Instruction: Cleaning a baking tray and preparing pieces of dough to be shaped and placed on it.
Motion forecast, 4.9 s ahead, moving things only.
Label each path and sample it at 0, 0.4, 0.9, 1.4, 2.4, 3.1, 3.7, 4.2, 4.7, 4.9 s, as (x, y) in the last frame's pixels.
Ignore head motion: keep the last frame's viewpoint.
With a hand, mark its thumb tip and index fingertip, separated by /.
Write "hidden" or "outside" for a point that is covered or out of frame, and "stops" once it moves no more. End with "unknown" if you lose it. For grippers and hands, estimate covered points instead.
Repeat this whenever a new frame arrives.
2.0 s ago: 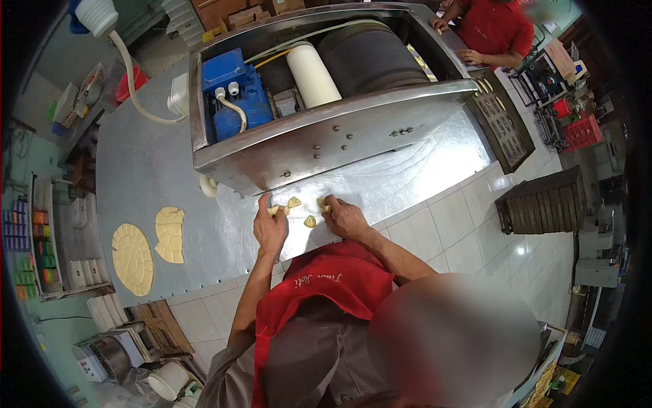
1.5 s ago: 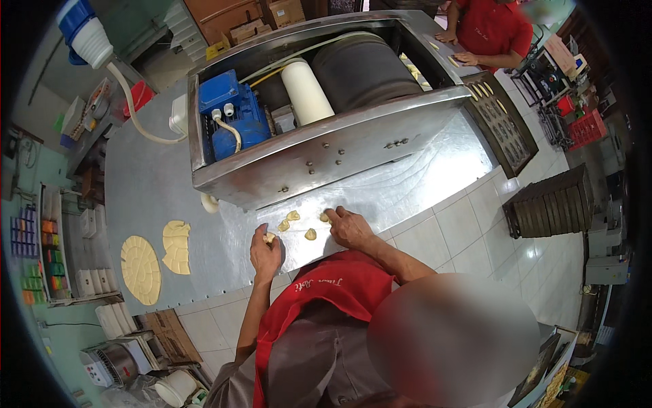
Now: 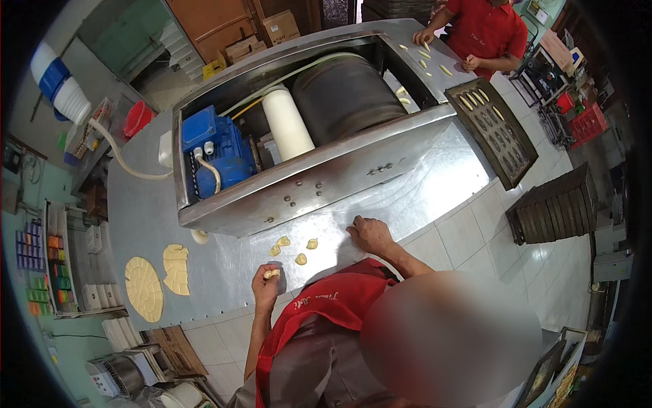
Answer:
small dough lumps: (271, 273) (291, 261) (305, 263) (311, 261) (315, 260) (323, 225) (278, 123) hidden hidden hidden
small dough lump: hidden (359, 229) (360, 232) (364, 228) (363, 229) (314, 118) hidden hidden hidden hidden
left hand: (276, 274)/(276, 269) (300, 261)/(298, 256) (316, 261)/(311, 259) (323, 258)/(320, 256) (322, 258)/(322, 256) (336, 229)/(334, 213) (287, 128)/(290, 112) (315, 146)/(312, 110) (278, 267)/(262, 259) (283, 269)/(271, 263)
right hand: (350, 231)/(358, 227) (362, 234)/(359, 224) (359, 236)/(361, 226) (365, 233)/(362, 226) (368, 233)/(365, 226) (310, 103)/(311, 98) (387, 54)/(375, 44) (401, 114)/(392, 122) (400, 118)/(391, 124) (404, 114)/(391, 119)

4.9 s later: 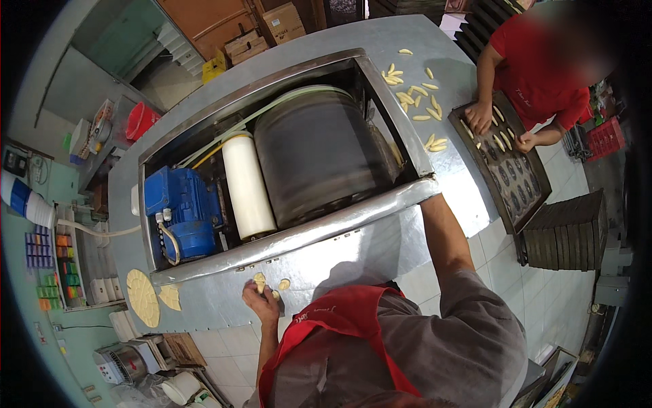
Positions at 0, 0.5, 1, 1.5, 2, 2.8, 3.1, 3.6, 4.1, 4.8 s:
pair of dough lumps: (260, 282) (260, 282) (256, 280) (262, 302) (195, 314) hidden hidden hidden hidden hidden
small dough lump: (276, 295) (276, 295) (276, 295) (263, 306) hidden hidden hidden hidden hidden hidden
small dough lump: (284, 285) (284, 285) (284, 285) (275, 296) hidden hidden hidden hidden hidden hidden
tapered dough roll: hidden hidden hidden hidden hidden hidden hidden hidden (459, 167) (496, 179)
left hand: (266, 289)/(255, 283) (265, 280)/(260, 278) (268, 271)/(263, 269) (271, 287)/(276, 280) (222, 282)/(231, 268) (278, 223)/(266, 187) (278, 216)/(261, 188) (270, 214)/(257, 191) (425, 179)/(416, 166) (402, 204)/(396, 194)
right hand: (400, 133)/(386, 138) (429, 128)/(435, 121) (320, 289)/(310, 270) (287, 294)/(282, 283) (287, 143)/(280, 134) (400, 121)/(392, 121) (400, 133)/(391, 133) (405, 156)/(398, 157) (447, 178)/(447, 164) (438, 198)/(449, 173)

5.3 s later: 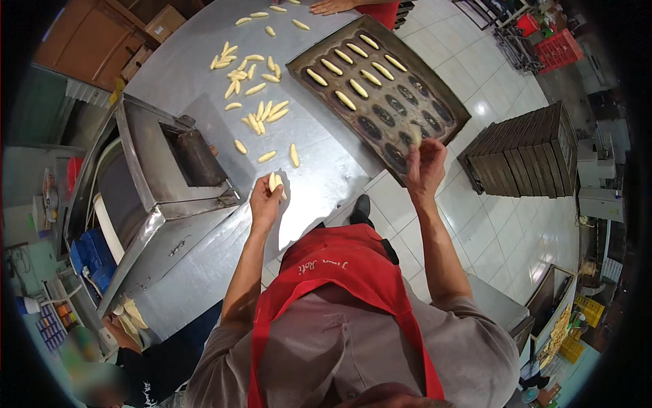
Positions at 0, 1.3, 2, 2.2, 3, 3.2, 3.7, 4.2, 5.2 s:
tapered dough roll: (416, 135) (402, 151) stops
tapered dough roll: (278, 183) (349, 162) (412, 140) stops
tapered dough roll: (272, 182) (291, 200) (417, 129) (426, 132) stops
tapered dough roll: (294, 155) (294, 155) (294, 155) (294, 155) (324, 168) (329, 171) (464, 108) (444, 112) (444, 112)
tapered dough roll: (267, 156) (267, 156) (267, 156) hidden hidden hidden (348, 129) (434, 121) (434, 121)
tapered dough roll: (240, 146) (240, 146) (240, 146) (240, 146) (240, 146) (240, 146) (240, 146) (240, 146) (249, 161)
left hand: (281, 185)/(278, 178) (294, 204)/(292, 196) (325, 113)/(314, 96) (269, 162)/(262, 144) (299, 148)/(278, 126) (300, 205)/(283, 183) (352, 133)/(346, 126) (402, 112)/(388, 92) (244, 157)/(240, 155)
right hand: (402, 147)/(410, 139) (358, 170)/(358, 161) (417, 131)/(419, 117) (349, 156)/(341, 144) (302, 137)/(311, 105) (326, 179)/(329, 147) (443, 120)/(449, 114) (443, 120)/(447, 108) (381, 146)/(385, 131)

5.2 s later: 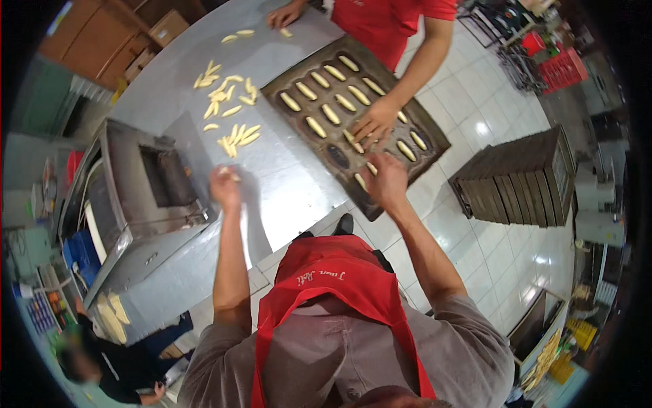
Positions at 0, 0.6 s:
left hand: (232, 170)/(229, 169) (248, 135)/(240, 137)
right hand: (358, 171)/(363, 157) (281, 184)/(287, 148)

